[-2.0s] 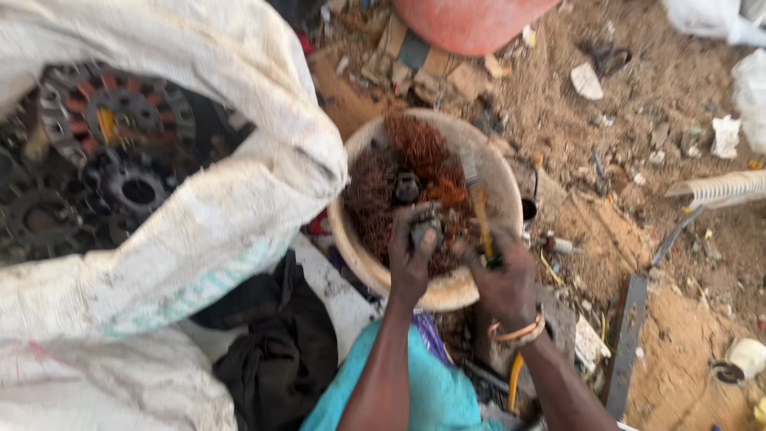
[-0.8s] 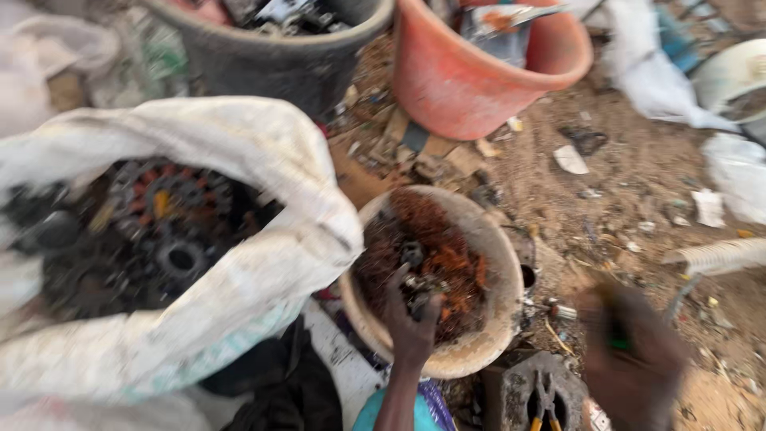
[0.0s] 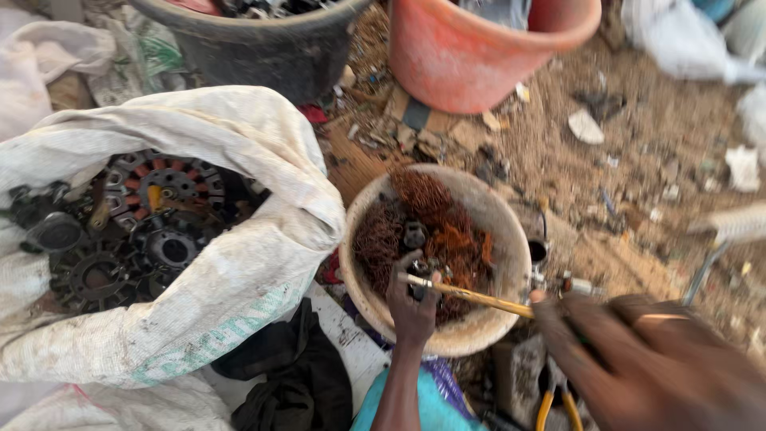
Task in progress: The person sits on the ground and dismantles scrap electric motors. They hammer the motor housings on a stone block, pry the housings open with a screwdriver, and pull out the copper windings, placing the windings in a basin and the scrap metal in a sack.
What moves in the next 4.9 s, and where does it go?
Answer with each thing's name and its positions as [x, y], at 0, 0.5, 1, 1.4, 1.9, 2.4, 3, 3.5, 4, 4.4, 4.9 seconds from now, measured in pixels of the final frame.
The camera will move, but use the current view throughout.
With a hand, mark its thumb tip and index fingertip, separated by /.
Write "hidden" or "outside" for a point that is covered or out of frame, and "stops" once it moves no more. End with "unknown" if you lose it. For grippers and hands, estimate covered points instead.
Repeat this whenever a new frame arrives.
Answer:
small toothed metal stator: [420, 278] [415, 279] [444, 281] [432, 298] [425, 281] [426, 281] [422, 282] [429, 286] stops
yellow-shafted screwdriver with green handle: [503, 305] [628, 82] [471, 254] [435, 284] [510, 341] [483, 352] [499, 354] [500, 354] [512, 350] [480, 346] [508, 355]
left hand: [436, 277]/[420, 255] [423, 276]/[397, 247] [448, 290]/[440, 263] [420, 273]/[434, 263] [409, 271]/[413, 258] [411, 275]/[418, 262] [434, 269]/[422, 263] [414, 265]/[422, 259] [416, 266]/[423, 260] [409, 270]/[411, 262] [418, 272]/[419, 262]
right hand: [568, 340]/[554, 303] [608, 199]/[617, 170] [466, 288]/[469, 274] [456, 302]/[449, 278] [522, 390]/[526, 352] [506, 379]/[511, 355] [518, 376]/[522, 351] [513, 385]/[515, 360] [531, 384]/[526, 363] [496, 388]/[496, 364] [531, 404]/[527, 376]

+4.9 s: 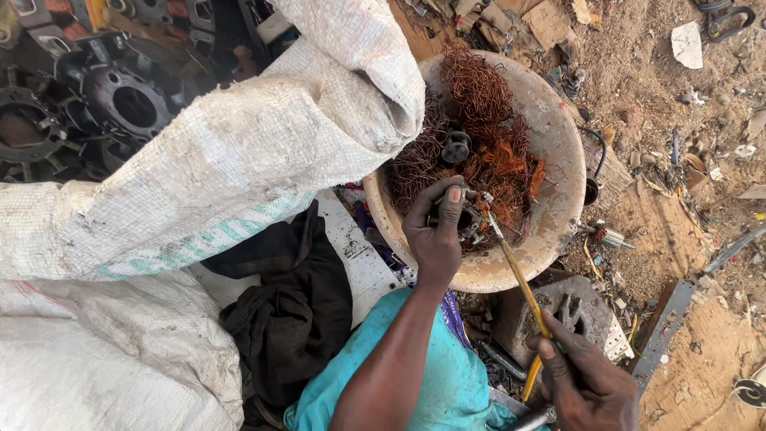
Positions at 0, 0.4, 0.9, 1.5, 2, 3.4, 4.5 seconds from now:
yellow-shafted screwdriver with green handle: [530, 299] [519, 296] [494, 281] [522, 297] [525, 298] [530, 305] [504, 286]
left hand: [454, 194]/[457, 182] [456, 195]/[457, 181] [453, 197]/[452, 182] [492, 219]/[465, 173] [491, 221]/[467, 179] [501, 228]/[473, 184] [476, 205]/[454, 180]
right hand: [544, 352]/[546, 325] [530, 341]/[533, 316] [500, 325]/[512, 297] [531, 345]/[537, 320] [533, 344]/[542, 317] [538, 354]/[546, 327] [508, 333]/[517, 304]

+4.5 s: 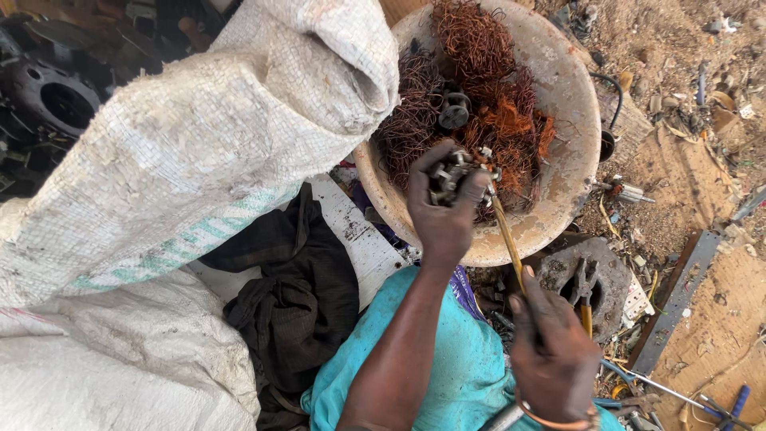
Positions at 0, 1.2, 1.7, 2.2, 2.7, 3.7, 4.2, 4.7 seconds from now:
small toothed metal stator: [461, 182] [473, 203] [461, 201] [466, 206] [470, 201] [468, 206] stops
yellow-shafted screwdriver with green handle: [515, 257] [545, 268] [521, 282] [554, 278] [513, 275] [543, 276] [525, 288] [550, 282]
left hand: [480, 174]/[454, 148] [450, 174]/[475, 162] [438, 172]/[462, 157] [450, 177]/[469, 164] [449, 174]/[464, 157] [454, 179]/[472, 166] [449, 185]/[467, 164] [454, 187]/[466, 169]
right hand: [521, 306]/[529, 275] [579, 315]/[572, 292] [542, 326]/[542, 306] [586, 322]/[580, 304] [524, 317]/[526, 291] [574, 326]/[570, 300] [535, 337]/[542, 309] [586, 329]/[583, 306]

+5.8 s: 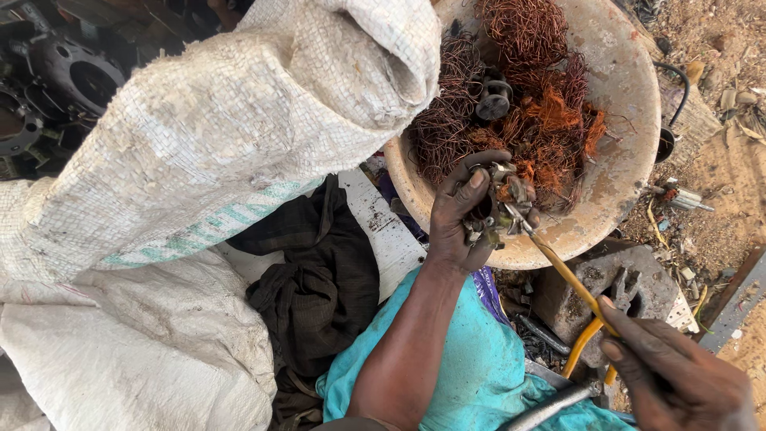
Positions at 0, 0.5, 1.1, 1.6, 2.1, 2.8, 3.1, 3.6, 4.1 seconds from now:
small toothed metal stator: [500, 204] [499, 202] [500, 198] [508, 198] [528, 208] [529, 211] [534, 210] [527, 207] [504, 208]
yellow-shafted screwdriver with green handle: [579, 287] [574, 281] [560, 289] [555, 278] [573, 277] [578, 282] [583, 276] [616, 283] [558, 293]
left hand: [480, 178]/[500, 158] [485, 169]/[500, 161] [477, 174]/[496, 155] [488, 172]/[505, 155] [502, 176]/[525, 161] [509, 179]/[528, 164] [514, 180]/[523, 164] [516, 181]/[526, 164] [480, 174]/[514, 163]
right hand: [610, 345]/[609, 316] [599, 332]/[598, 305] [574, 340]/[578, 315] [558, 317]/[570, 299] [576, 313]/[585, 294] [582, 312]/[597, 283] [583, 306]/[598, 278] [618, 320]/[636, 290] [564, 341]/[574, 304]

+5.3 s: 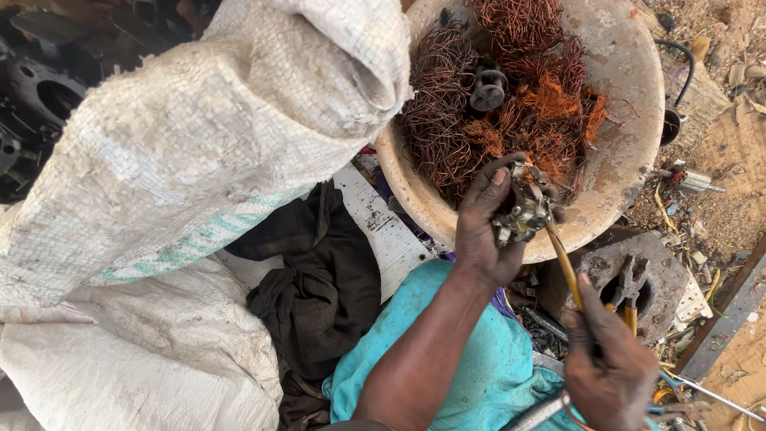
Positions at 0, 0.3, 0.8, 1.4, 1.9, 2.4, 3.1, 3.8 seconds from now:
small toothed metal stator: [522, 204] [530, 206] [504, 191] [512, 196] [520, 207] [530, 235] [522, 224] [520, 219]
yellow-shafted screwdriver with green handle: [567, 271] [578, 264] [634, 289] [648, 270] [696, 272] [703, 285] [660, 293] [652, 289]
left hand: [502, 172]/[521, 157] [507, 179]/[516, 163] [518, 187]/[500, 149] [542, 199]/[519, 153] [541, 200]/[536, 167] [551, 222]/[558, 200] [540, 207]/[548, 192] [540, 202]/[545, 186]
right hand: [569, 311]/[579, 285] [590, 298]/[596, 271] [635, 338]/[650, 310] [678, 336]/[683, 298] [722, 349]/[707, 309] [723, 343]/[695, 307] [697, 350]/[676, 320] [696, 345]/[684, 310]

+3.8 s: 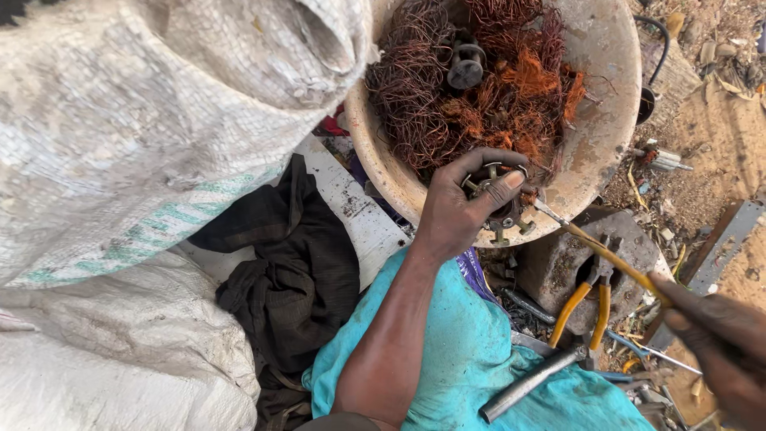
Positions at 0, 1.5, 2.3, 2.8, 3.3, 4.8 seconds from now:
small toothed metal stator: [499, 201] [497, 199] [493, 209] [489, 190] [491, 185] [471, 169]
yellow-shafted screwdriver with green handle: [625, 267] [586, 270] [606, 271] [539, 272] [527, 256] [538, 194]
left hand: [519, 184]/[524, 167] [511, 173]/[520, 162] [510, 185]/[520, 177] [491, 162]/[500, 150] [491, 165]/[492, 143] [464, 153]/[465, 128]
right hand: [665, 319]/[655, 286] [621, 325]/[619, 293] [657, 304]/[638, 272] [564, 316]/[537, 289] [539, 304]/[524, 275] [532, 234]/[520, 232]

